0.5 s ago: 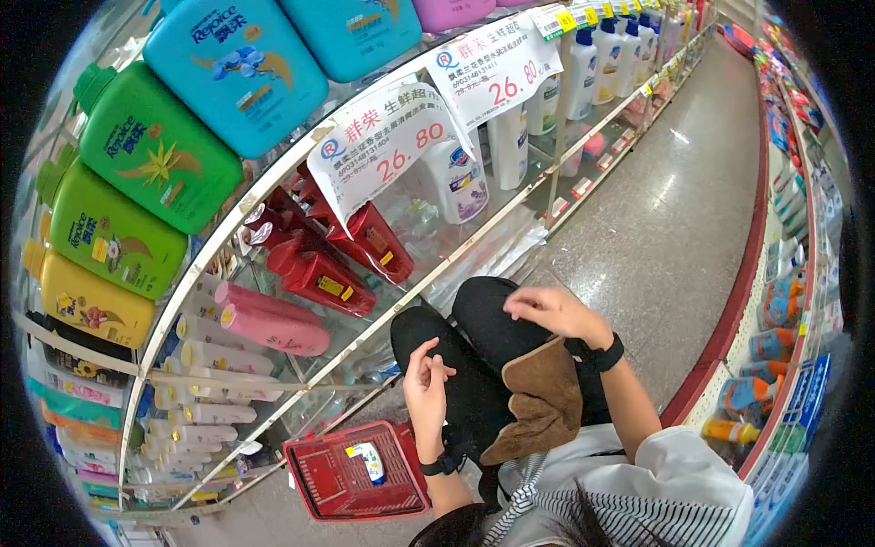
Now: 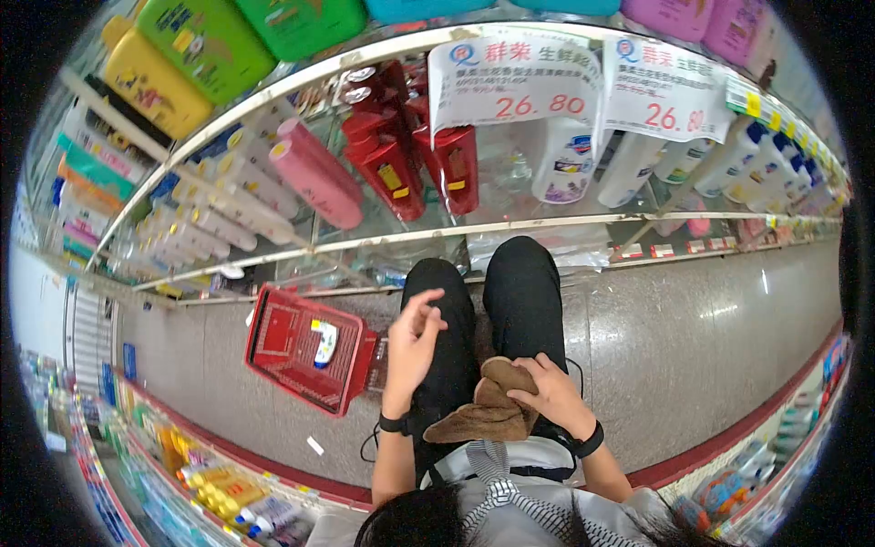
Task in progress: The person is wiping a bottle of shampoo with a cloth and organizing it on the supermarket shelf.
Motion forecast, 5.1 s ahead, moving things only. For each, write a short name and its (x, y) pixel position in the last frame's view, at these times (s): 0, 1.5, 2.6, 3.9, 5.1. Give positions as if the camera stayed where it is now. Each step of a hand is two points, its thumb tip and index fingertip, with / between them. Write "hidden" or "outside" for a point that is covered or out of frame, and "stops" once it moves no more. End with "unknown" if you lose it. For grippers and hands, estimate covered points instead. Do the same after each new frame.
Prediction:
red pump shampoo bottle: (386, 170) (359, 186) (381, 164) (386, 173) (386, 173)
brown cloth: (488, 406) (483, 393) (483, 393) (483, 393) (539, 359)
white paper price sign: (514, 85) (514, 85) (514, 85) (514, 85) (536, 84)
left hand: (437, 309)/(438, 290) (364, 191)/(320, 176) (397, 206)/(370, 185) (437, 309)/(439, 287) (606, 196)/(615, 143)
right hand: (513, 394)/(519, 364) (398, 232)/(410, 192) (415, 210)/(423, 165) (499, 377)/(520, 344) (577, 348)/(581, 351)

